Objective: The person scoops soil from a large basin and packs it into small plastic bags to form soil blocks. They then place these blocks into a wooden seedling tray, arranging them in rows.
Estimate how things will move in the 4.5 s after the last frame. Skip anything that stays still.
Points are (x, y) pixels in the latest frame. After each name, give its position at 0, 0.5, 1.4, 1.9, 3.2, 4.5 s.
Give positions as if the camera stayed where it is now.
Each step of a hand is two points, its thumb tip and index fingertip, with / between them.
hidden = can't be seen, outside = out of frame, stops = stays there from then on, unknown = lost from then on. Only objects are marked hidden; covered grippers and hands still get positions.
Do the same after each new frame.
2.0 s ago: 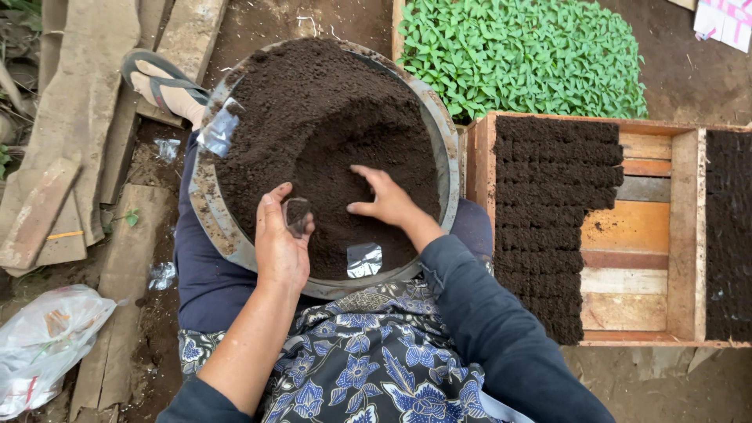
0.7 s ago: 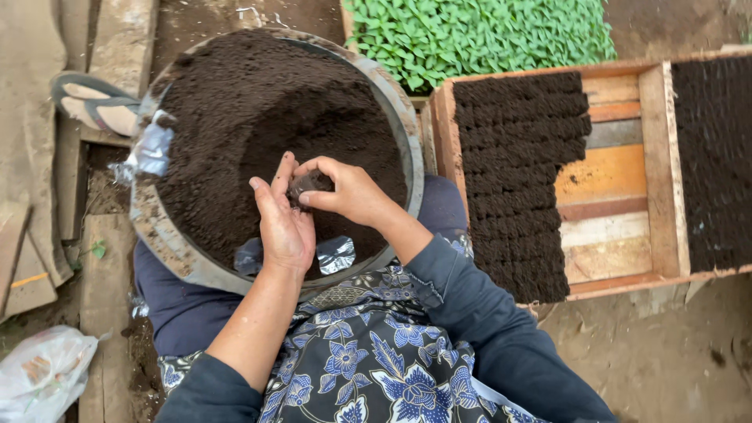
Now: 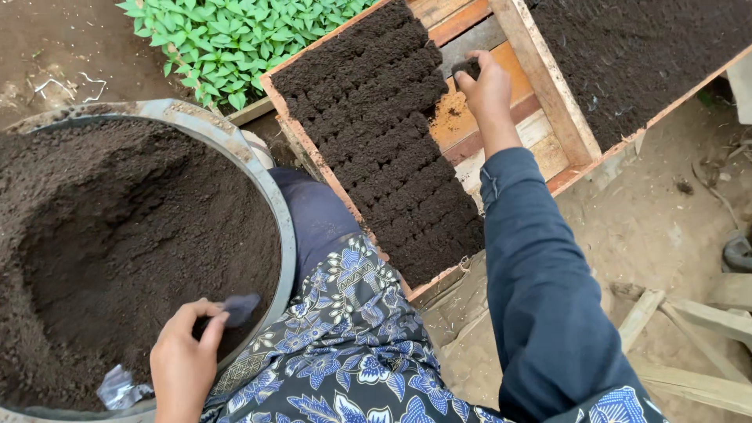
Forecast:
small clear plastic bag: (465, 71) (445, 76) hidden hidden hidden hidden
small clear plastic bag: (236, 310) (220, 320) (207, 318) (167, 338) (152, 323) (81, 358)
left hand: (221, 320)/(219, 317) (217, 323)/(208, 306) (204, 332)/(202, 328) (180, 361)/(135, 357) (165, 322)/(160, 353) (23, 381)/(67, 333)
right hand: (460, 73)/(468, 57) (449, 72)/(449, 62) (205, 328)/(187, 312) (177, 329)/(181, 321) (46, 300)/(49, 309) (82, 366)/(48, 335)

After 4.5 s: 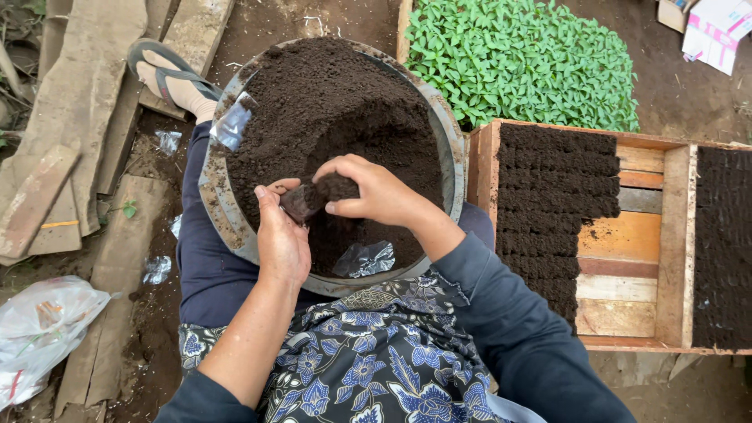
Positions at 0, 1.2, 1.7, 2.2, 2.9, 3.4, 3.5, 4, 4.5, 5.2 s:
small clear plastic bag: (301, 203) (490, 190) (587, 227) (578, 230) hidden hidden hidden hidden hidden hidden
small clear plastic bag: (353, 261) (353, 261) (376, 227) (371, 220) (383, 231) (369, 222) (373, 223) (338, 207) (326, 218) (348, 211)
left hand: (261, 190)/(294, 181) (351, 263)/(380, 222) (382, 217)/(384, 213) (383, 222)/(384, 210) (384, 225)/(389, 221) (385, 238)/(363, 205) (386, 240)/(369, 189) (334, 204)/(329, 204) (310, 210)/(322, 203) (362, 213)/(360, 206)
right hand: (322, 209)/(314, 174) (484, 197)/(490, 177) (582, 229)/(590, 221) (583, 226)/(580, 219) (513, 202)/(517, 183) (380, 236)/(379, 234) (381, 234)/(382, 230) (352, 208)/(355, 188) (352, 152)/(333, 154) (375, 224)/(371, 201)

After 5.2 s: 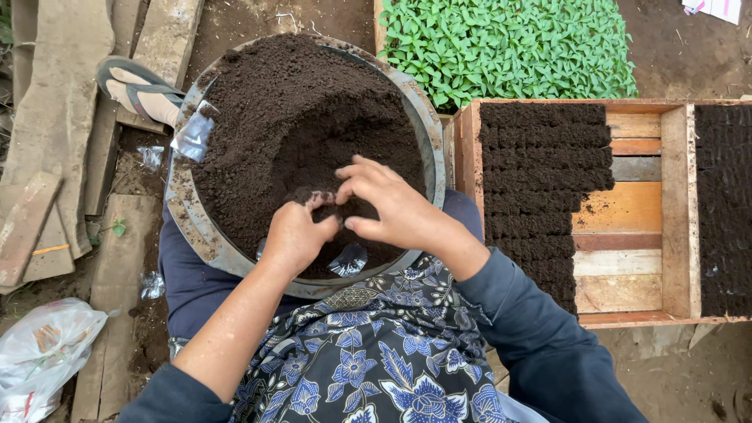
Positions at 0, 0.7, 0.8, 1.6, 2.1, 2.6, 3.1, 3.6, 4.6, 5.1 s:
small clear plastic bag: (324, 211) (263, 218) (265, 214) (305, 213) (374, 190) (606, 201) (576, 211) hidden hidden hidden
small clear plastic bag: (349, 260) (349, 260) (349, 260) (349, 260) (349, 260) (349, 260) (379, 220) (376, 206) (341, 224) (301, 224)
left hand: (338, 213)/(337, 205) (223, 209)/(249, 192) (214, 204)/(248, 188) (247, 200)/(300, 180) (346, 184)/(353, 173) (350, 249)/(370, 230) (373, 214)/(365, 203) (376, 224)/(368, 209) (344, 238)/(337, 218) (279, 220)/(281, 215)
right hand: (347, 224)/(342, 201) (302, 207)/(310, 166) (291, 199)/(297, 169) (310, 198)/(306, 182) (364, 200)/(367, 173) (599, 200)/(609, 199) (581, 203)/(578, 195) (529, 188)/(541, 166) (346, 232)/(351, 227) (339, 203)/(342, 191)

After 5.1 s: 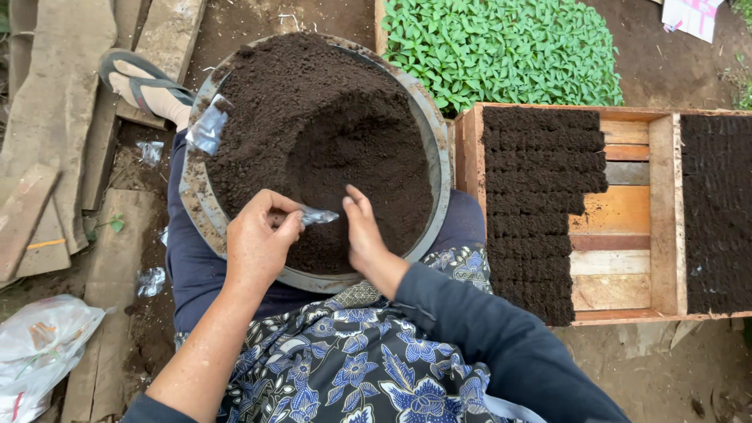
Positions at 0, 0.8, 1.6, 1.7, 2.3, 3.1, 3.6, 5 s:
small clear plastic bag: (315, 216) (325, 214) (304, 218) (292, 216) (299, 214) (289, 219) (294, 214) (587, 205)
left hand: (294, 211)/(296, 207) (339, 220)/(326, 231) (276, 201)/(293, 192) (269, 198)/(273, 190) (259, 201)/(289, 191) (253, 206)/(277, 199) (244, 206)/(285, 195) unknown
right hand: (348, 199)/(348, 187) (341, 159)/(321, 164) (341, 208)/(345, 179) (321, 218)/(328, 173) (324, 216)/(306, 196) (302, 224)/(302, 188) (308, 209)/(300, 196) (583, 206)/(588, 200)

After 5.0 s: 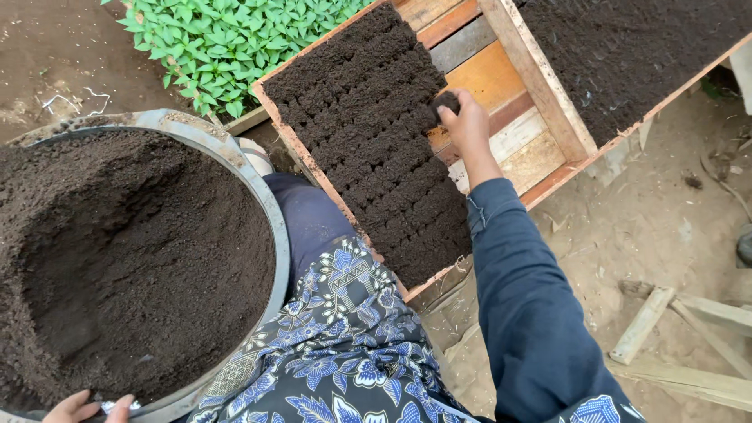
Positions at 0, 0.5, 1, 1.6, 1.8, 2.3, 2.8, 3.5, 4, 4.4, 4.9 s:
small clear plastic bag: (447, 105) (436, 123) hidden hidden hidden hidden hidden hidden hidden hidden hidden
small clear plastic bag: hidden (97, 404) (195, 352) (173, 330) (155, 336) (168, 336) (143, 339) (105, 349) (82, 348) (83, 370) (144, 317)
right hand: (443, 109)/(447, 97) (433, 110)/(440, 95) (258, 240)/(238, 224) (182, 318)/(178, 313) (164, 331)/(165, 323) (169, 332)/(168, 334) (146, 334)/(153, 328) (117, 340)/(123, 333) (149, 248)/(155, 232) (143, 250)/(139, 260) (59, 283)/(59, 287)

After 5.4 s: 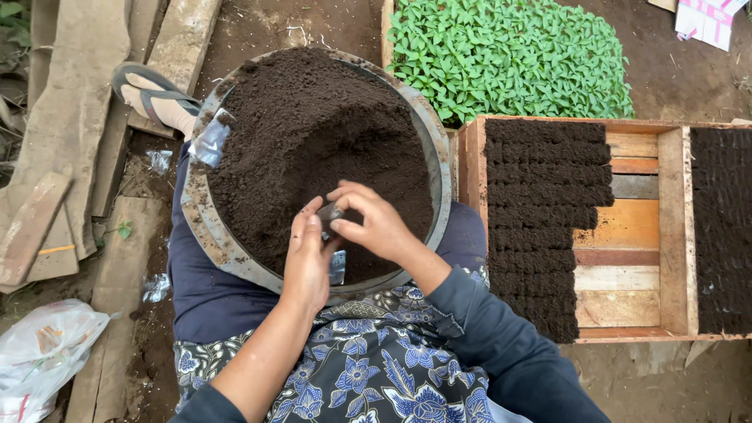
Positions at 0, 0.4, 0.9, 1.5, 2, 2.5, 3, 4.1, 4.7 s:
small clear plastic bag: (329, 220) (276, 223) (292, 220) (342, 208) (565, 202) (580, 220) (588, 217) hidden hidden
small clear plastic bag: (337, 268) (337, 268) (337, 268) (337, 268) (337, 268) (358, 269) (389, 238) (359, 233) (310, 213)
left hand: (312, 214)/(315, 196) (245, 212)/(270, 201) (242, 212)/(283, 203) (289, 199)/(328, 177) (330, 275)/(354, 241) (354, 254)/(354, 253) (377, 231)/(377, 222) (367, 248)/(356, 219) (294, 215)/(295, 210)
right hand: (332, 228)/(334, 217) (314, 209)/(323, 177) (312, 221)/(300, 200) (335, 221)/(335, 184) (560, 208)/(567, 194) (594, 218)/(594, 207) (591, 211)/(599, 204) (362, 238)/(365, 233) (338, 174)/(346, 165)

